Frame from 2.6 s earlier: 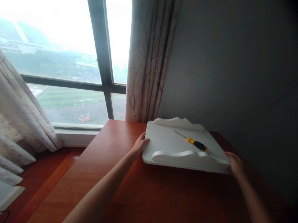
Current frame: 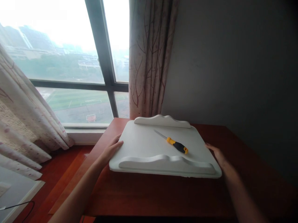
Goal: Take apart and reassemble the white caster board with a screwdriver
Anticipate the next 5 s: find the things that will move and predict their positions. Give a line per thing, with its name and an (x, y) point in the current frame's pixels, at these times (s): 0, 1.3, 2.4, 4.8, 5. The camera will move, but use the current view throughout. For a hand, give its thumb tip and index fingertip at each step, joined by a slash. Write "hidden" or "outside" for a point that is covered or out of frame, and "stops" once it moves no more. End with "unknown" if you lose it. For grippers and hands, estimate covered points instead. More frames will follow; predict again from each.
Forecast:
white caster board: (163, 147) (163, 148) (163, 147) (157, 147) (157, 147)
yellow and black screwdriver: (172, 142) (191, 134) (210, 143) (211, 149) (210, 150)
left hand: (125, 141)/(127, 134) (124, 140)/(126, 134) (128, 135)/(127, 140) (108, 142)/(110, 133) (109, 143)/(110, 134)
right hand: (204, 146)/(200, 144) (192, 140)/(191, 138) (201, 144)/(203, 147) (202, 149)/(201, 141) (202, 150)/(200, 141)

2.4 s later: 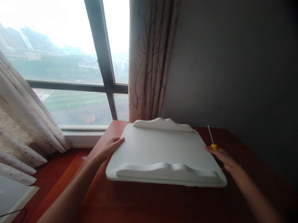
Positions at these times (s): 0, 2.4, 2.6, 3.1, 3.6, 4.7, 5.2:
white caster board: (164, 152) (158, 153) (158, 153) (155, 151) stops
yellow and black screwdriver: (214, 147) (215, 155) (215, 156) (238, 157) (221, 163) (225, 154) (213, 156)
left hand: (127, 139)/(126, 145) (106, 147)/(108, 137) (107, 149)/(108, 139) (102, 195)/(104, 188) (175, 202)/(176, 195) (173, 191)/(173, 187) (163, 197)/(163, 172)
right hand: (204, 149)/(206, 152) (206, 155)/(204, 146) (206, 156)/(203, 146) (234, 164)/(231, 148) (235, 171)/(226, 157) (250, 137)/(243, 136) (227, 138)/(224, 134)

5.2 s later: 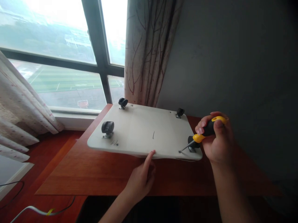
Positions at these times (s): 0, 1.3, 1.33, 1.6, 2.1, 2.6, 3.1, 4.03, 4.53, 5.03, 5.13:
yellow and black screwdriver: (200, 137) (187, 140) (184, 140) (171, 142) (161, 156) (195, 139) (208, 140) (183, 98) (182, 98) stops
left hand: (152, 172)/(153, 151) (151, 171)/(153, 151) (151, 172)/(153, 151) (151, 171)/(154, 152) (150, 171)/(155, 158) (151, 171)/(153, 151) stops
right hand: (216, 121)/(213, 117) (196, 142)/(182, 127) (193, 144)/(179, 129) (173, 148)/(163, 131) (153, 172)/(146, 146) (226, 126)/(207, 121) (238, 127)/(224, 127) (191, 82)/(190, 87) (183, 88)/(186, 88) (180, 90)/(184, 89) (178, 89)/(185, 91)

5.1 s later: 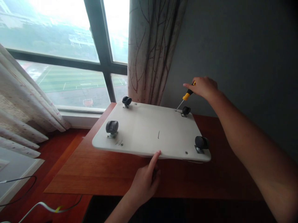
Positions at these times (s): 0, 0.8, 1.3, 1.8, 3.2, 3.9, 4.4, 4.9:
right hand: (184, 86)/(192, 87) (183, 85)/(182, 86) (185, 88)/(186, 89) (184, 85)/(184, 88) (186, 83)/(189, 87) (185, 89)/(184, 82) (185, 90)/(185, 82) (185, 88)/(188, 81)

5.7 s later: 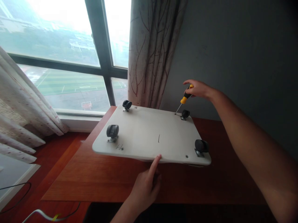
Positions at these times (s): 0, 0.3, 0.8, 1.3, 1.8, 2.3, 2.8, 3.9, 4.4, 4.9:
yellow and black screwdriver: (184, 99) (185, 100) (185, 99) (186, 99) (186, 99) (186, 99) (186, 99) (195, 98) (200, 107) (202, 126)
dark metal screw: (176, 114) (175, 114) (175, 114) (176, 114) (176, 114) (175, 113) (175, 114) hidden (181, 105) (172, 136)
right hand: (184, 91)/(183, 85) (185, 92)/(184, 87) (185, 93)/(185, 86) (186, 88)/(191, 86) (186, 89)/(190, 88) (187, 92)/(186, 84) (186, 91)/(188, 86) (198, 95)/(198, 86) (205, 103)/(206, 95) (210, 122)/(209, 111)

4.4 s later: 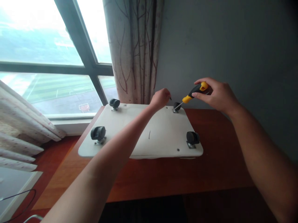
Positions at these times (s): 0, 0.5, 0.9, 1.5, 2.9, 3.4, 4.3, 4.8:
yellow and black screwdriver: (188, 98) (188, 119) (200, 134) (202, 135) (204, 132) (204, 132) (196, 134) (192, 134)
dark metal screw: (170, 98) (161, 132) (168, 148) stops
left hand: (169, 96)/(170, 97) (161, 135)/(161, 130) (165, 147)/(167, 147) (168, 147)/(170, 146) (167, 145)/(169, 145) (168, 147)/(168, 147) stops
right hand: (192, 94)/(193, 85) (195, 114)/(195, 103) (209, 127)/(209, 113) (212, 127)/(212, 113) (213, 124)/(213, 113) (213, 124)/(214, 112) (201, 125)/(204, 114) (208, 118)/(204, 110)

